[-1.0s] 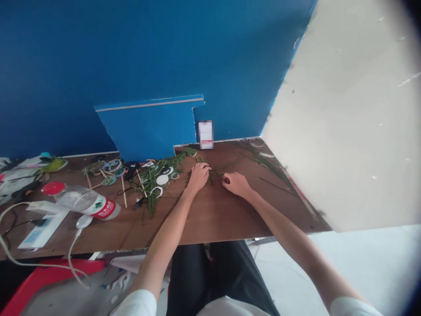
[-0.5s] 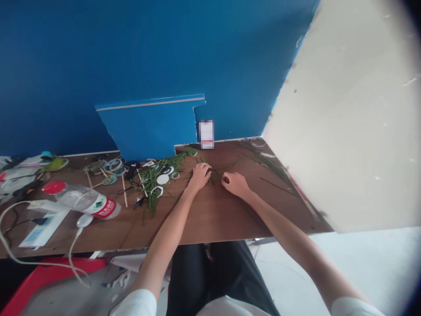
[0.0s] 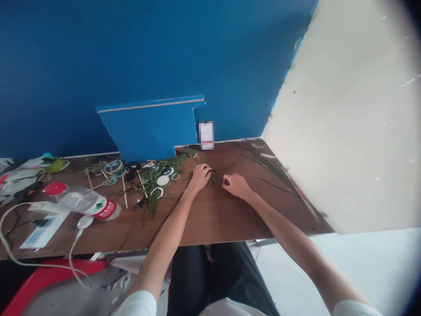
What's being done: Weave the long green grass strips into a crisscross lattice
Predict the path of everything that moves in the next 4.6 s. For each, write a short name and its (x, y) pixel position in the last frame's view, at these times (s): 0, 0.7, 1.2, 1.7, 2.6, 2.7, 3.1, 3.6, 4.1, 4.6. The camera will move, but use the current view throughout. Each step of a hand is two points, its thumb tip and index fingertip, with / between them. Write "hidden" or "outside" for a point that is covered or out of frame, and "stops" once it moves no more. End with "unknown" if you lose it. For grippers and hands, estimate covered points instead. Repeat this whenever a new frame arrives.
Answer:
left hand: (210, 173)/(212, 170) (210, 173)/(212, 170) (210, 173)/(211, 167) (209, 172)/(211, 166) (209, 172)/(212, 166) (209, 172)/(212, 166) (210, 172)/(212, 166) (209, 172)/(212, 166) (209, 173)/(212, 166) (206, 170)/(206, 164)
right hand: (225, 184)/(225, 184) (223, 182)/(222, 182) (226, 184)/(226, 184) (224, 183)/(224, 183) (223, 183)/(225, 184) (223, 183)/(225, 183) (220, 180)/(224, 181) (218, 182)/(224, 182) (218, 182)/(223, 181) (224, 172)/(220, 170)

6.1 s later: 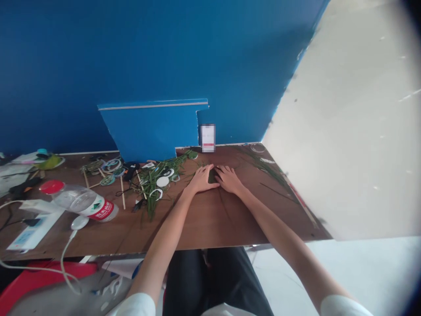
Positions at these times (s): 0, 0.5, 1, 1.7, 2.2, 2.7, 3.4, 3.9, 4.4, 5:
left hand: (218, 185)/(214, 165) (217, 185)/(213, 165) (217, 182)/(212, 165) (215, 182)/(213, 170) (215, 180)/(214, 171) (214, 178)/(212, 169) (208, 174)/(211, 169) (212, 177)/(214, 171) stops
right hand: (217, 176)/(214, 168) (217, 176)/(215, 169) (217, 176)/(214, 169) (217, 176)/(214, 169) (218, 176)/(214, 169) (217, 176)/(214, 169) (226, 170)/(223, 168) (223, 167)/(220, 167) (219, 162)/(216, 163) (218, 163)/(214, 162)

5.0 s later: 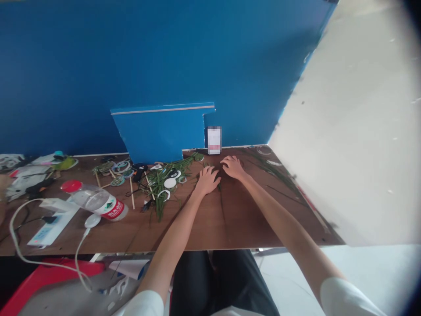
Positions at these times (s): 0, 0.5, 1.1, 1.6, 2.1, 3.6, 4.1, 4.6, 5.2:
left hand: (220, 178)/(220, 171) (220, 178)/(219, 169) (221, 178)/(219, 167) (219, 177)/(216, 165) (220, 178)/(217, 165) (210, 176)/(214, 164) (201, 173)/(205, 171) (196, 178)/(201, 177) (201, 176)/(203, 173)
right hand: (224, 165)/(221, 164) (225, 172)/(222, 169) stops

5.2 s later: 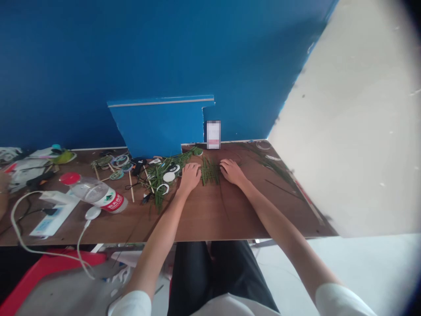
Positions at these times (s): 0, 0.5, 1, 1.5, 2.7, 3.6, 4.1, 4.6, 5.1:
left hand: (199, 170)/(202, 167) (203, 171)/(205, 167) (204, 171)/(205, 168) (202, 174)/(205, 166) (201, 178)/(205, 167) (202, 177)/(206, 167) (208, 177)/(208, 169) (209, 177)/(208, 169) (213, 174)/(211, 165)
right hand: (222, 167)/(219, 166) (221, 168)/(218, 166) (221, 168)/(218, 167) (223, 170)/(216, 160) (222, 175)/(215, 161) (221, 173)/(215, 163) (217, 174)/(214, 168) stops

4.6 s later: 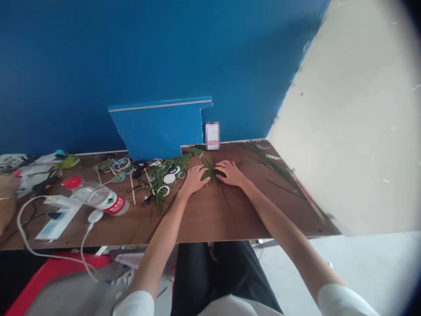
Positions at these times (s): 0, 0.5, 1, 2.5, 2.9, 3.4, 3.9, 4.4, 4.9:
left hand: (209, 178)/(208, 170) (212, 175)/(210, 166) (212, 176)/(210, 166) (214, 176)/(210, 165) (213, 177)/(210, 166) (201, 168)/(203, 164) (194, 169)/(199, 170) (195, 169)/(200, 168) (207, 171)/(211, 168)
right hand: (217, 175)/(213, 169) (217, 176)/(214, 170) (216, 176)/(212, 169) (216, 175)/(211, 168) (216, 176)/(211, 169) (230, 165)/(223, 159) (227, 168)/(221, 165) (234, 165)/(230, 161) (261, 159)/(258, 154)

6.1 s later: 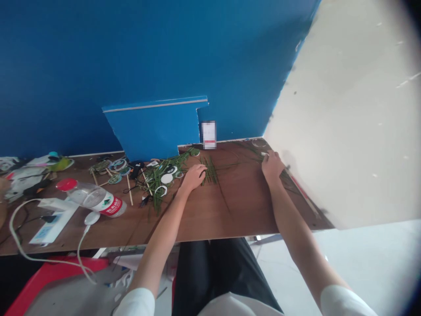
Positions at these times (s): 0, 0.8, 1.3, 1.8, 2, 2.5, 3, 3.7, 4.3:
long green grass strip: hidden (267, 157) (266, 157) (261, 153) (241, 156) (224, 168) (225, 166) (224, 167) (220, 172)
left hand: (204, 172)/(208, 170) (204, 172)/(208, 171) (204, 173)/(208, 171) (204, 172)/(208, 169) (205, 170)/(208, 160) (205, 167)/(206, 167) (202, 165)/(204, 162) (210, 169)/(211, 169) (217, 172)/(219, 172)
right hand: (268, 156)/(268, 153) (271, 156)/(269, 154) (272, 155)/(274, 150) (265, 152)/(263, 148) (243, 158)/(240, 153) (228, 167)/(224, 164) (232, 163)/(231, 161) (235, 158)/(235, 160) (224, 171)/(223, 170)

